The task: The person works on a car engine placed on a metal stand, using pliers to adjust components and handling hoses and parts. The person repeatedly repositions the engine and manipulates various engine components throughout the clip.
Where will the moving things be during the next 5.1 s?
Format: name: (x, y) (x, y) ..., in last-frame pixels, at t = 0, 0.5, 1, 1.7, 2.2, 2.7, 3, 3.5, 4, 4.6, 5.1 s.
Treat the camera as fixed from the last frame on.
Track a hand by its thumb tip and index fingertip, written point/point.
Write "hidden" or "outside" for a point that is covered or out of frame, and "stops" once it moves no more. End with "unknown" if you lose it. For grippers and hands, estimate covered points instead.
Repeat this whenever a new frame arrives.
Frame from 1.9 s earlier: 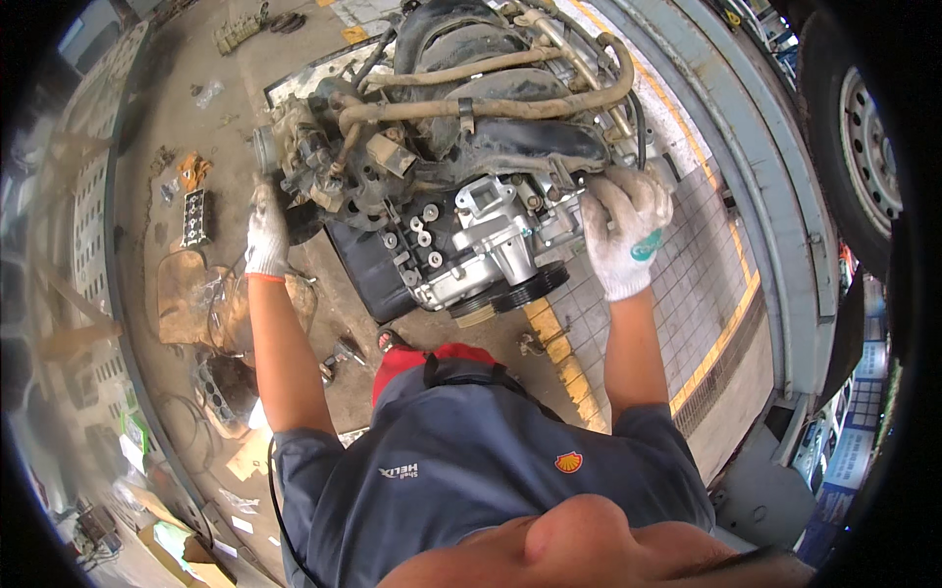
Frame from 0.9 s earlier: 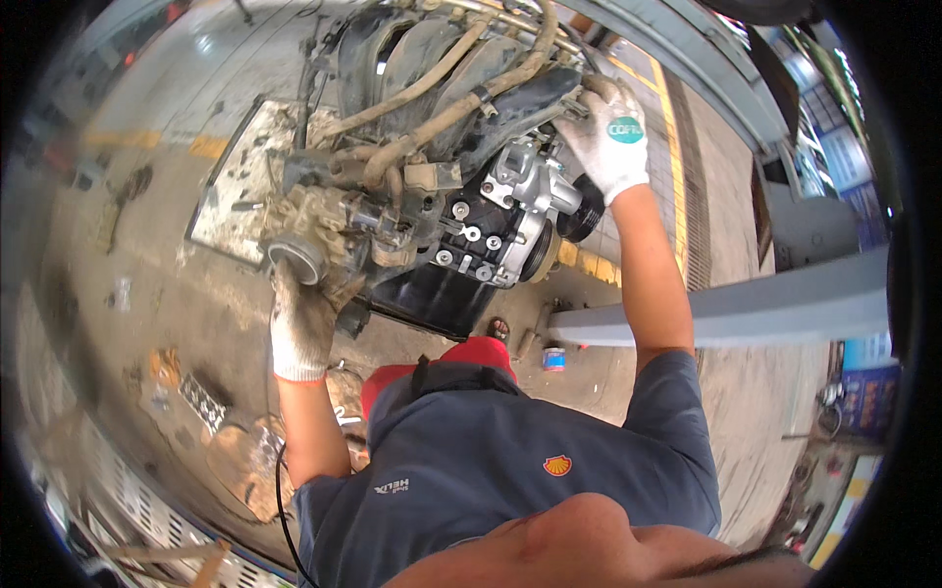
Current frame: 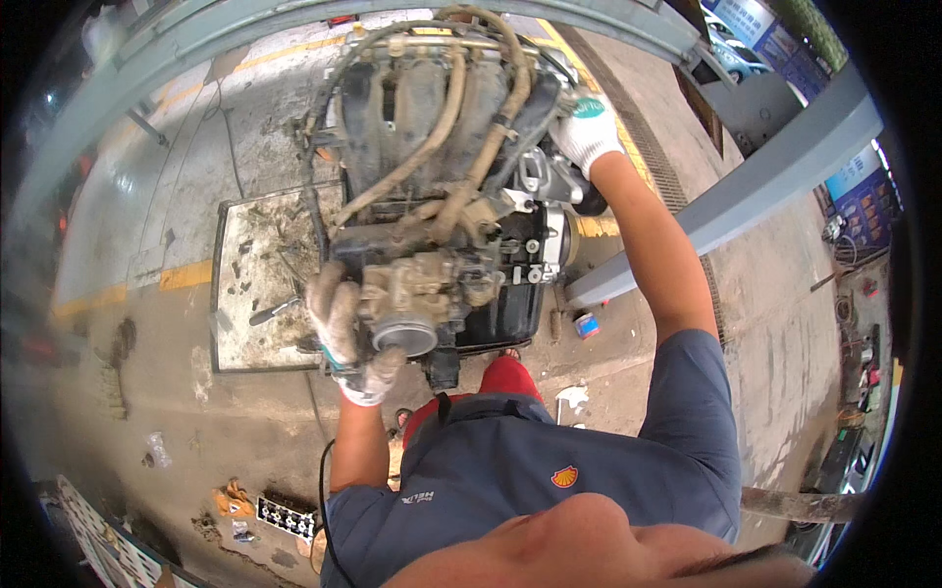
left hand: (403, 355)/(342, 282) (411, 353)/(356, 292) (409, 355)/(357, 291) (416, 354)/(364, 290) (427, 351)/(374, 290) (433, 344)/(376, 286) (427, 360)/(373, 294) (312, 159)/(309, 141) (346, 135)/(347, 115) (313, 131)/(311, 118) (292, 129)/(298, 112)
right hand: (543, 112)/(552, 106) (545, 114)/(551, 96) (549, 110)/(554, 106) (553, 116)/(553, 99) (563, 112)/(565, 92) (564, 111)/(567, 78) (557, 109)/(560, 80) (555, 108)/(555, 88) (543, 104)/(540, 83) (539, 114)/(547, 111) (533, 118)/(545, 115)

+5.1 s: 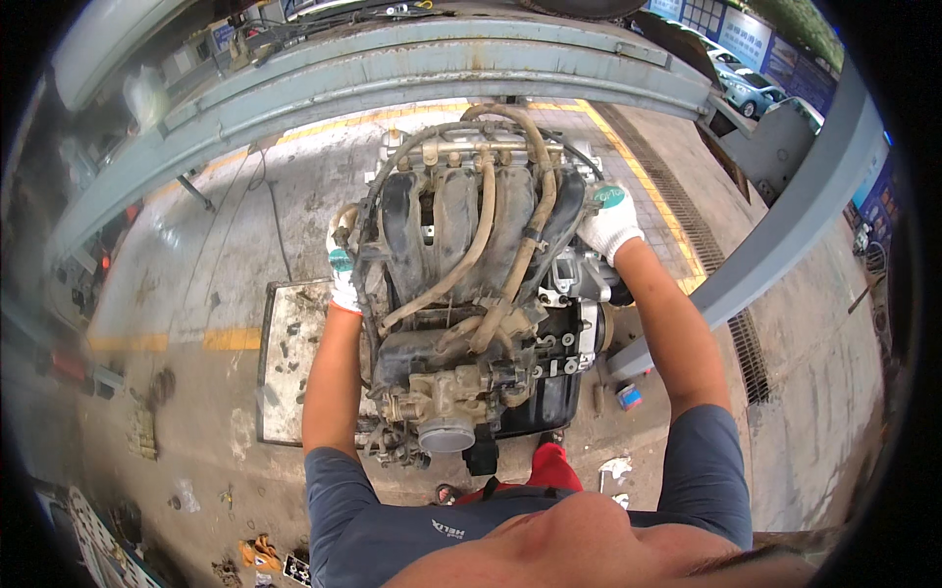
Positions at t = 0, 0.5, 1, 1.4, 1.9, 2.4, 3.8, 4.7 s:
engine intake manifold assembly with hoses: (453, 268) (451, 263) (455, 261) (461, 271) (450, 258) (427, 277) (456, 269) (459, 268)
left hand: (344, 221)/(349, 204) (349, 220)/(354, 200) (377, 226)/(367, 197) (386, 244)/(371, 203) (357, 413)/(324, 378) unknown

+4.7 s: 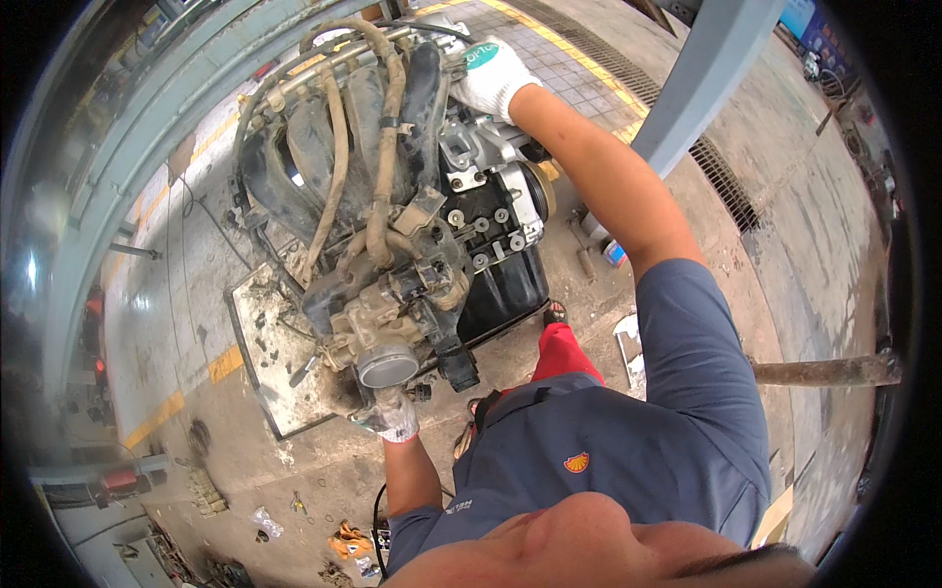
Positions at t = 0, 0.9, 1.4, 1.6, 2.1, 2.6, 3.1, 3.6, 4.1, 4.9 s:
left hand: (382, 384)/(319, 370) (385, 385)/(320, 372) (384, 386)/(319, 372) (386, 386)/(320, 371) (379, 387)/(328, 366) (385, 388)/(324, 369) (402, 381)/(333, 361) (409, 370)/(342, 348) (415, 370)/(340, 356) (405, 374)/(339, 354)

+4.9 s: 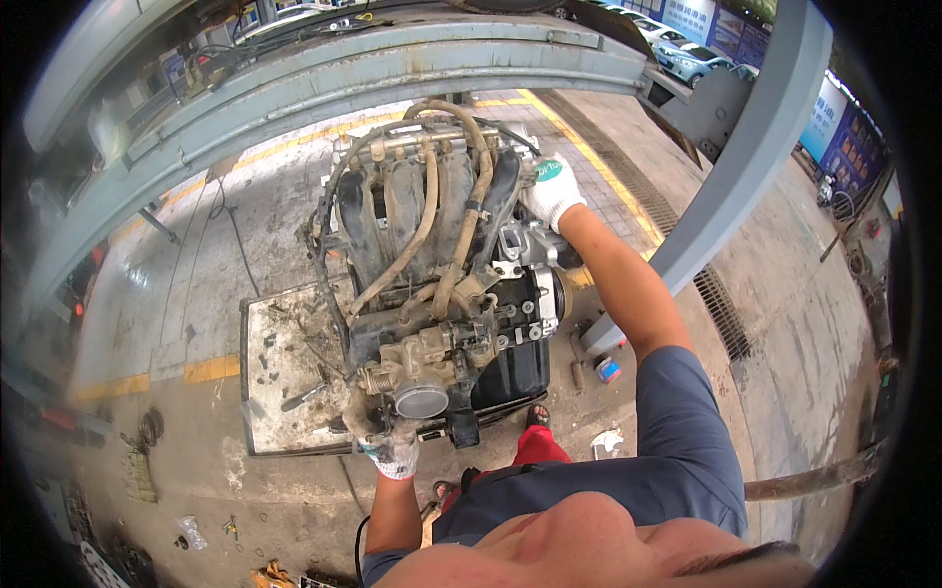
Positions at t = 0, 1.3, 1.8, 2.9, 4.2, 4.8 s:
engine intake manifold assembly with hoses: (417, 247) (414, 248) (418, 248) (430, 248) (451, 235) (434, 246)
left hand: (419, 419)/(357, 388) (415, 421)/(354, 388) (416, 418)/(354, 388) (431, 412)/(365, 387) (441, 416)/(375, 375) (424, 411)/(362, 384)
right hand: (512, 182)/(520, 180) (512, 183)/(517, 179) (513, 181)/(521, 180) (521, 177)/(527, 175) (542, 176)/(544, 175) (522, 176)/(531, 178)

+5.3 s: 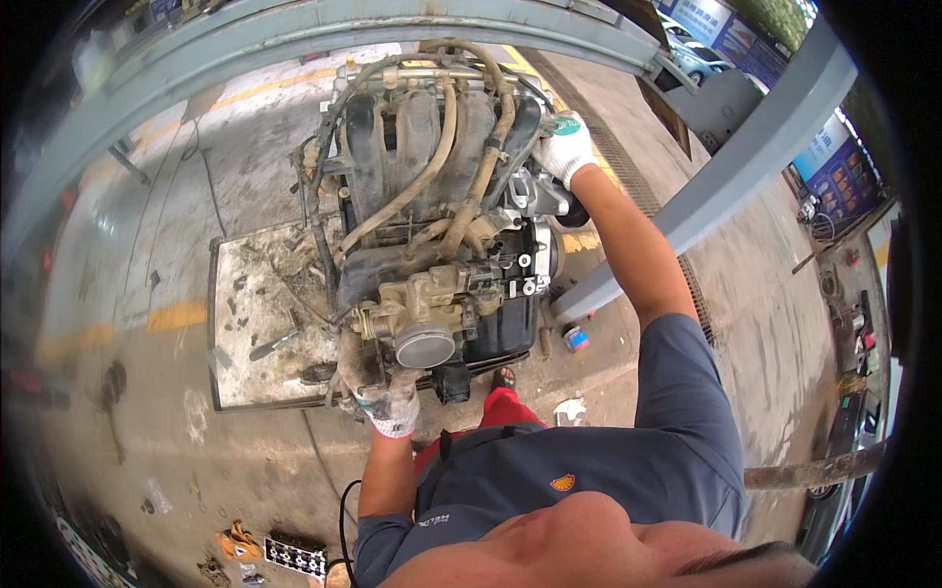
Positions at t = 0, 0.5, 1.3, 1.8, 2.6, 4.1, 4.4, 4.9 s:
engine intake manifold assembly with hoses: (424, 188) (420, 184) (409, 193) (406, 182) (413, 203) (415, 192) (416, 178) (440, 172)
left hand: (415, 363)/(345, 330) (416, 362)/(344, 326) (373, 393)/(303, 364) (486, 396)/(438, 410) (368, 414)/(323, 421) (385, 365)/(367, 351) (358, 416)/(344, 368) (334, 339)/(326, 338)
right hand: (528, 132)/(535, 133) (525, 131)/(532, 131) (595, 117)/(592, 122) (593, 153)/(582, 158) (529, 142)/(527, 126) (518, 118)/(522, 98) (527, 112)/(528, 92) (559, 111)/(554, 91)

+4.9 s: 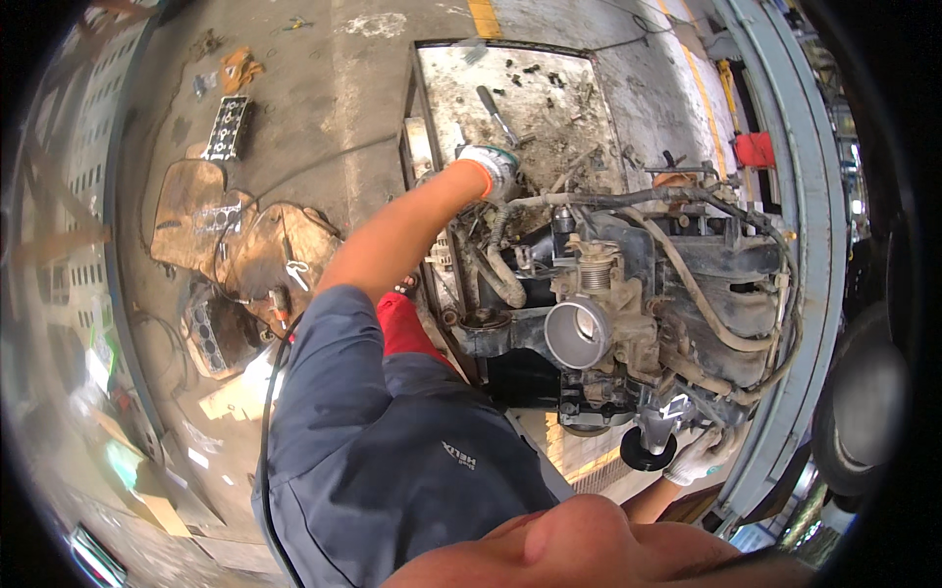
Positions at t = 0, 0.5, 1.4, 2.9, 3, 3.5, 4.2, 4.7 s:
engine intake manifold assembly with hoses: (684, 316) (686, 289) stops
silver slip-joint pliers: (497, 116) (517, 229) (533, 410) (643, 357) stops
left hand: (504, 184)/(502, 174) (485, 151)/(480, 144) (625, 482)/(642, 458) (635, 447)/(658, 444) (635, 446)/(658, 444) (632, 446)/(653, 442) stops
right hand: (716, 429)/(733, 423) (691, 484)/(697, 479) (578, 513)/(557, 497) (677, 428)/(664, 417) (694, 433)/(678, 422) (697, 435)/(682, 423) (699, 431)/(686, 427) (695, 436)/(678, 430)

